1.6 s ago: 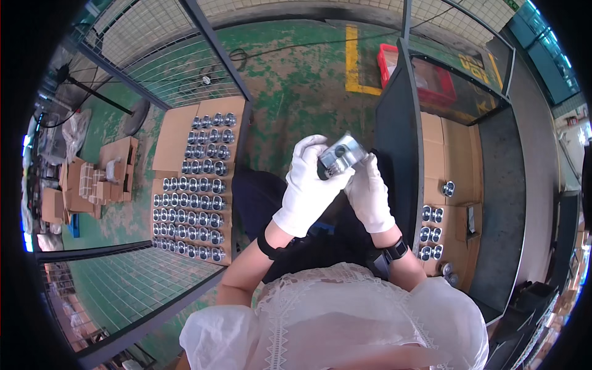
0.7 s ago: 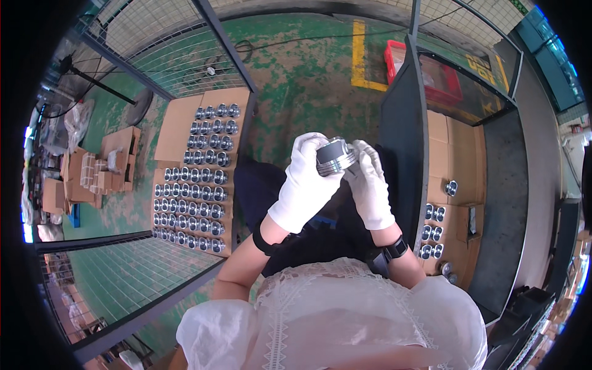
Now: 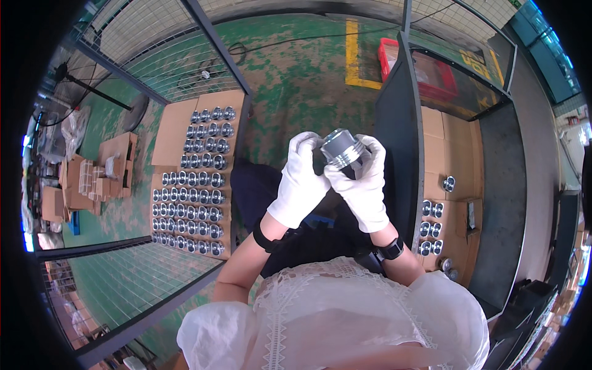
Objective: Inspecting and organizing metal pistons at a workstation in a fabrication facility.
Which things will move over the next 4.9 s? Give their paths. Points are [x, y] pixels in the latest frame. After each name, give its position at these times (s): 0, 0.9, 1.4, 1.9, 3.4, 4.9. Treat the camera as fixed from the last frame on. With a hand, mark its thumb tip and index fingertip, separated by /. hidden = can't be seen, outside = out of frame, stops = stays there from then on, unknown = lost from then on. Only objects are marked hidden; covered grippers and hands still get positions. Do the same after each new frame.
metal piston: [342, 149] [375, 172] [416, 186] [435, 265] hidden hidden
metal piston: hidden hidden hidden hidden [433, 170] [321, 141]
left hand: [327, 167]/[318, 141] [375, 184]/[365, 152] [408, 194]/[425, 166] [332, 152]/[325, 127] [392, 203]/[400, 163] [318, 153]/[310, 138]
right hand: [331, 166]/[357, 140] [410, 158]/[383, 141] [428, 187]/[428, 163] [438, 270]/[440, 269] [458, 177]/[436, 154] [351, 150]/[339, 145]

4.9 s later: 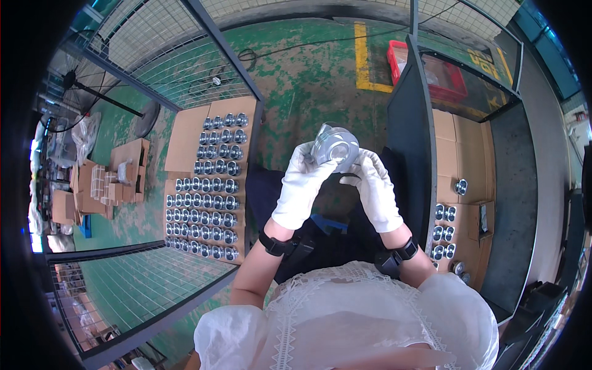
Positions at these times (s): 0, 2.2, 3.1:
metal piston: [335, 149] [356, 154] [371, 177]
left hand: [332, 161]/[323, 145] [338, 170]/[333, 147] [373, 189]/[359, 160]
right hand: [365, 157]/[353, 152] [349, 171]/[376, 146] [398, 156]/[373, 144]

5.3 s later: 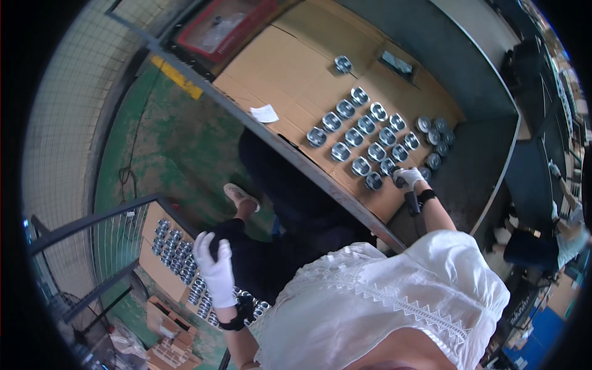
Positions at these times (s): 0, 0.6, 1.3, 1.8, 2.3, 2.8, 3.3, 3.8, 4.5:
metal piston: [401, 179] [171, 252] [163, 246] [187, 260] [172, 238] [177, 243] [173, 250] [170, 244] [182, 249]
left hand: [223, 244]/[210, 235] [202, 237]/[168, 241] [176, 248]/[173, 238] [177, 239]/[184, 233] [195, 237]/[190, 226] [197, 236]/[167, 239] [194, 236]/[165, 243] [193, 238]/[166, 244] [208, 228]/[172, 235]
right hand: [395, 174]/[395, 170] [179, 213]/[175, 209] [172, 202]/[177, 218] [182, 238]/[173, 223] [184, 214]/[180, 203] [201, 198]/[189, 215] [186, 211]/[184, 201] [187, 228]/[179, 201] [191, 198]/[176, 217]

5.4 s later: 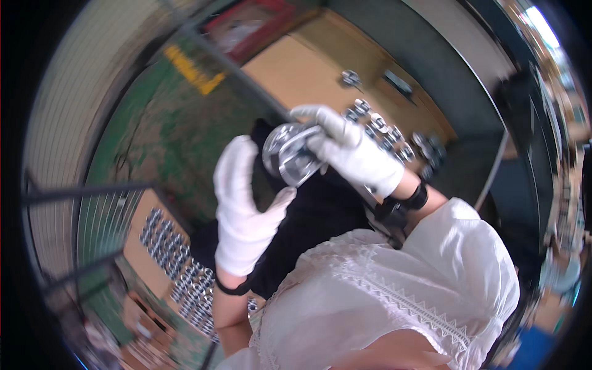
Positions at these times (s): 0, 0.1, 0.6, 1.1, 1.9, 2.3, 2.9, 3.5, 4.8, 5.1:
metal piston: [293, 154] [369, 116] [391, 202] [382, 202] stops
metal piston: hidden hidden [414, 188] [414, 188] [394, 135] [221, 161] [177, 202] [189, 195] stops
left hand: [274, 191]/[246, 150] [270, 187]/[231, 146] [198, 211]/[182, 198] [193, 219]/[179, 206] [254, 201]/[237, 182] [233, 183]/[201, 176] [175, 224]/[174, 212] [194, 212]/[169, 207] [204, 210]/[174, 210] [206, 206]/[178, 201]
right hand: [323, 147]/[305, 121] [380, 126]/[372, 106] [393, 202]/[392, 201] [403, 191]/[412, 185] [399, 136]/[405, 129] [224, 176]/[223, 126] [200, 185]/[186, 168] [204, 164]/[187, 186] [201, 187]/[194, 173] [203, 211]/[197, 170]

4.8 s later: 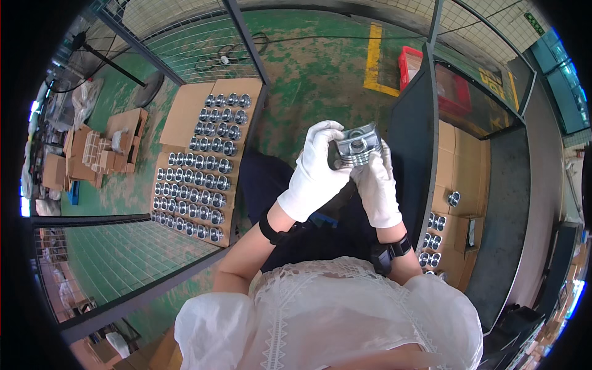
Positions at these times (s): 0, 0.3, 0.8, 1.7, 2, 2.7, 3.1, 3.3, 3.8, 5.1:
metal piston: [358, 146] [362, 146] [366, 148] [388, 180] [420, 198] [394, 294] [391, 289] [391, 289] [391, 289] hidden
metal piston: [419, 301] [419, 301] [419, 301] [419, 301] [419, 301] [419, 301] [419, 301] [419, 300] [415, 299] [328, 144]
left hand: [347, 162]/[340, 136] [345, 160]/[343, 134] [340, 147]/[336, 131] [385, 192]/[386, 161] [404, 210]/[423, 186] [324, 159]/[324, 138] [292, 153]/[291, 132] [236, 148]/[231, 129] [241, 171]/[235, 156] [327, 157]/[321, 138]
right hand: [372, 152]/[367, 135] [347, 162]/[380, 140] [355, 158]/[384, 140] [412, 167]/[391, 152] [421, 200]/[418, 178] [388, 298]/[389, 298] [408, 296]/[414, 301] [414, 296]/[422, 304] [413, 292]/[419, 304] [357, 166]/[349, 153]

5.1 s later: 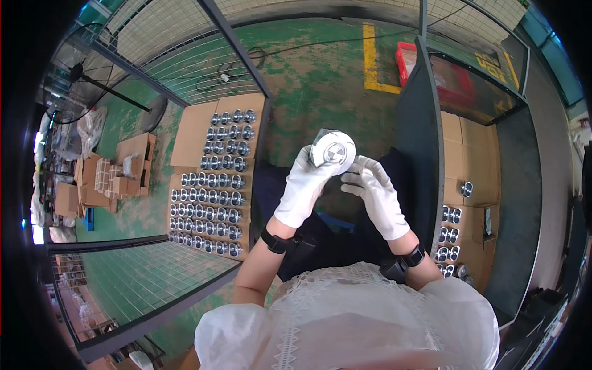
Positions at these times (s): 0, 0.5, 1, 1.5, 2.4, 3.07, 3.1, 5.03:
metal piston: [333, 152] [361, 164] [352, 162] [362, 156] [382, 176] [386, 176] [390, 180] [427, 289]
left hand: [334, 165]/[326, 146] [364, 177]/[357, 153] [358, 173]/[344, 152] [349, 173]/[340, 150] [385, 186]/[374, 158] [392, 190]/[403, 162] [398, 194]/[411, 164] [263, 181]/[255, 164]
right hand: [364, 170]/[355, 158] [379, 160]/[356, 156] [378, 158]/[359, 152] [357, 170]/[375, 144] [408, 153]/[384, 146] [413, 180]/[410, 158] [418, 184]/[415, 162] [450, 284]/[463, 288]

